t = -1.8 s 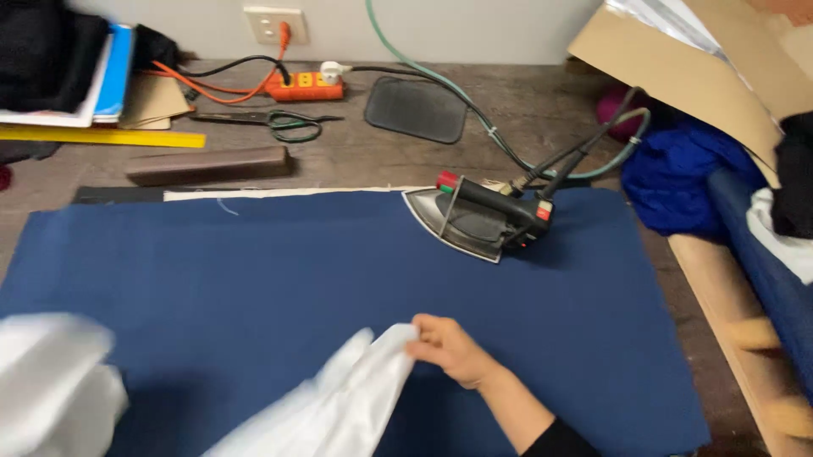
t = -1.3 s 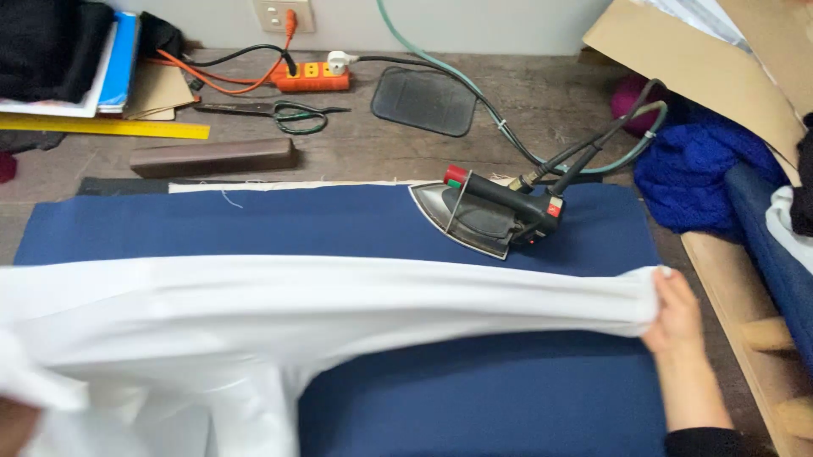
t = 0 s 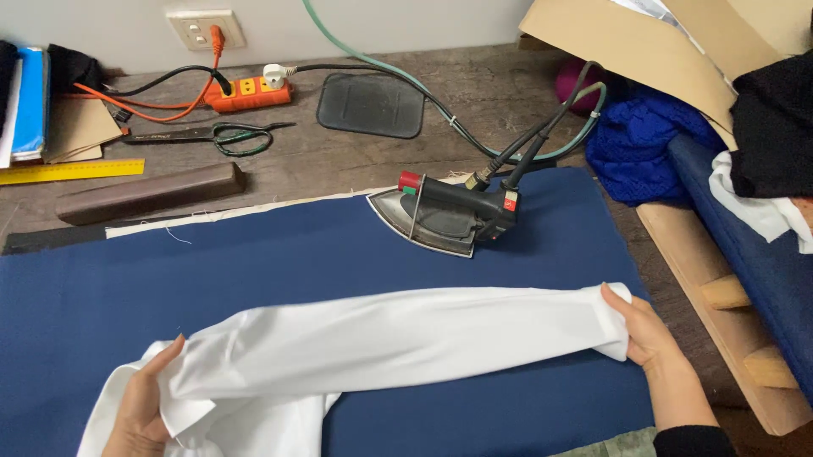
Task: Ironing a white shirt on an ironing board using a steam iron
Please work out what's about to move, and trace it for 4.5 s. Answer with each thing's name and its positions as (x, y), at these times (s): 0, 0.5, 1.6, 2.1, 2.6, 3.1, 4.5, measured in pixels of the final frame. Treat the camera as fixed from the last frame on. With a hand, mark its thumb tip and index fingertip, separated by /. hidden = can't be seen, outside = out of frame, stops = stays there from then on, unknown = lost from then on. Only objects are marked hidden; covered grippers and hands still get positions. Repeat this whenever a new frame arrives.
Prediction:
white long-sleeved shirt: (286, 368) (226, 303) (298, 358) (303, 352) (304, 349) (313, 340) (283, 336)
right hand: (604, 288)/(592, 298) (606, 267)/(602, 274) (614, 312)/(611, 318) (621, 314)/(633, 307) (509, 303)/(498, 293) (511, 300)/(505, 285) (492, 330)/(494, 302)

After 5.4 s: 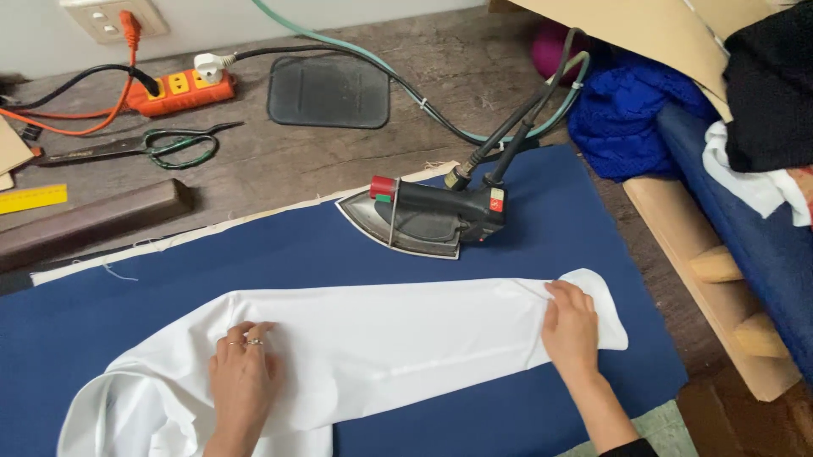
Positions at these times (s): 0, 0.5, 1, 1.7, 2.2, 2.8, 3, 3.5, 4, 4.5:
white long-sleeved shirt: (292, 374) (259, 377) (275, 375) (277, 376) (243, 385) (277, 379) (281, 380) (283, 403) outside outside
steam iron with black handle: (422, 217) (414, 218) (422, 226) (482, 334) (328, 331) (465, 339) (533, 348) (473, 230) (400, 228) (400, 232)
left hand: (266, 362)/(271, 325) (320, 368)/(330, 339) (148, 382)/(140, 390) (155, 367)/(158, 379) (115, 393)/(112, 382) (78, 377)/(103, 389) (105, 381)/(106, 395) (84, 438)/(100, 430) outside unknown
right hand: (549, 305)/(542, 287) (433, 214)/(440, 193) (376, 228)/(413, 220) (439, 343)/(470, 340) (255, 363)/(322, 341) (418, 366)/(457, 347) (490, 360)/(527, 348) (433, 228)/(459, 235) (339, 228)/(372, 209) outside

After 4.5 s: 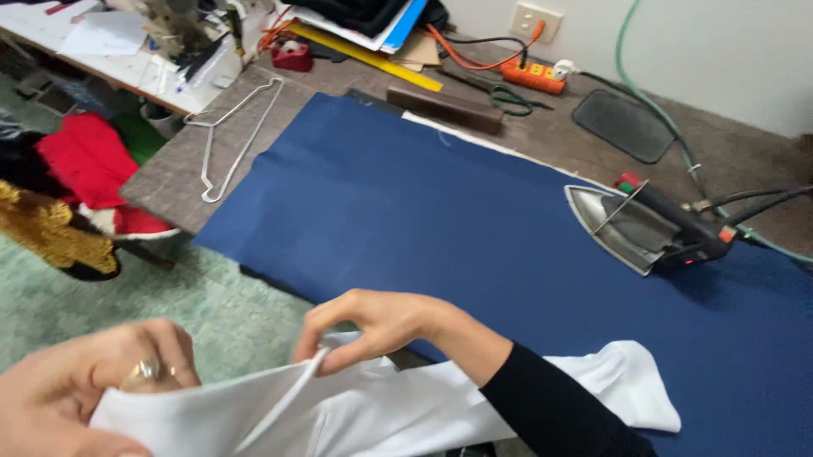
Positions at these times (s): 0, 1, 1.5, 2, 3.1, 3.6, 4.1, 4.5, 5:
white long-sleeved shirt: (318, 413) (150, 359) (255, 377) hidden (404, 198) (391, 188) (411, 203) (410, 201) (418, 194)
steam iron with black handle: (642, 228) (642, 228) (642, 228) (642, 228) (642, 228) (642, 228) (639, 219) (655, 229) (644, 302)
left hand: (142, 449)/(151, 412) (19, 271)/(5, 294) unknown
right hand: (322, 367)/(306, 363) (367, 359)/(360, 354) outside/(502, 456) (638, 293)/(641, 286) (561, 278)/(566, 279) (536, 294)/(539, 279) (627, 202)/(646, 213) (637, 212)/(651, 231) (606, 288)/(635, 311)

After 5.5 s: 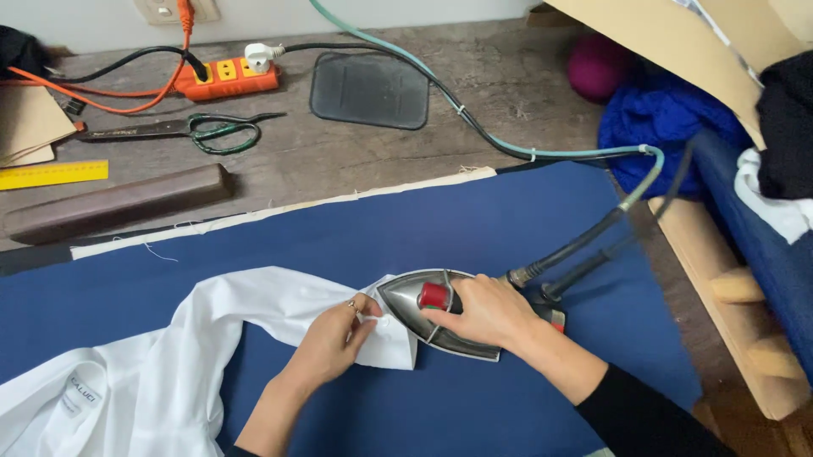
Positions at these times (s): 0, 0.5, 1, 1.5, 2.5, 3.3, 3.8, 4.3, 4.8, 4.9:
white long-sleeved shirt: (178, 374) (142, 427) (142, 427) (142, 427) (195, 430) (220, 408) (218, 370) (224, 362) (219, 358) (219, 365)
steam iron with black handle: (464, 314) (460, 387) (466, 300) (472, 221) stops
left hand: (374, 324)/(376, 324) (324, 371)/(328, 370) (245, 396)/(250, 394) (55, 449)/(62, 449) (111, 409)/(102, 400) unknown
right hand: (422, 316)/(467, 318) (415, 422)/(465, 400) (421, 287)/(458, 290) (449, 182)/(468, 169) (565, 284)/(568, 276) (627, 312)/(617, 310) (610, 305)/(580, 307) (588, 303)/(589, 282) (555, 342)/(554, 335) (559, 341)/(558, 334)

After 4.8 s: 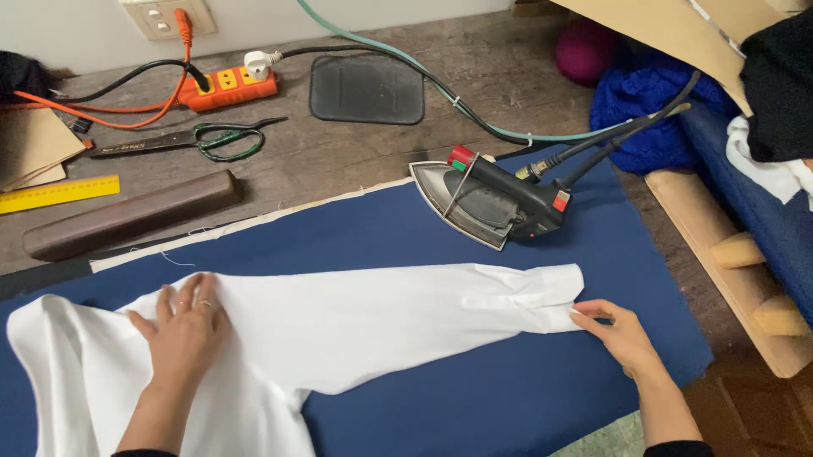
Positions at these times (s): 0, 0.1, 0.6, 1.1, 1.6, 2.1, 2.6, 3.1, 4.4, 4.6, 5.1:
white long-sleeved shirt: (254, 349) (255, 356) (244, 364) (232, 361) (243, 364) (238, 363) (238, 363) (238, 363) (248, 364) (249, 365) (245, 381)
steam iron with black handle: (485, 199) (485, 199) (485, 199) (485, 199) (485, 199) (485, 199) (485, 199) (490, 197) (452, 315) (391, 310) (328, 320)
left hand: (222, 315)/(211, 281) (231, 317)/(203, 283) (284, 434)/(289, 382) (283, 349)/(303, 321) (182, 309)/(169, 292) (349, 360)/(341, 314) (290, 337)/(260, 291) (318, 341)/(289, 300) (194, 337)/(192, 297) (189, 336)/(189, 299) (185, 319)/(192, 301)
right hand: (573, 315)/(572, 308) (577, 313)/(575, 307) (580, 311)/(587, 318) (527, 297)/(519, 285) (548, 294)/(545, 280) (450, 337)/(450, 301) (478, 332)/(486, 291) (486, 182)/(495, 170) (407, 318)/(432, 317) (337, 314)/(380, 314) (270, 347)/(324, 330)

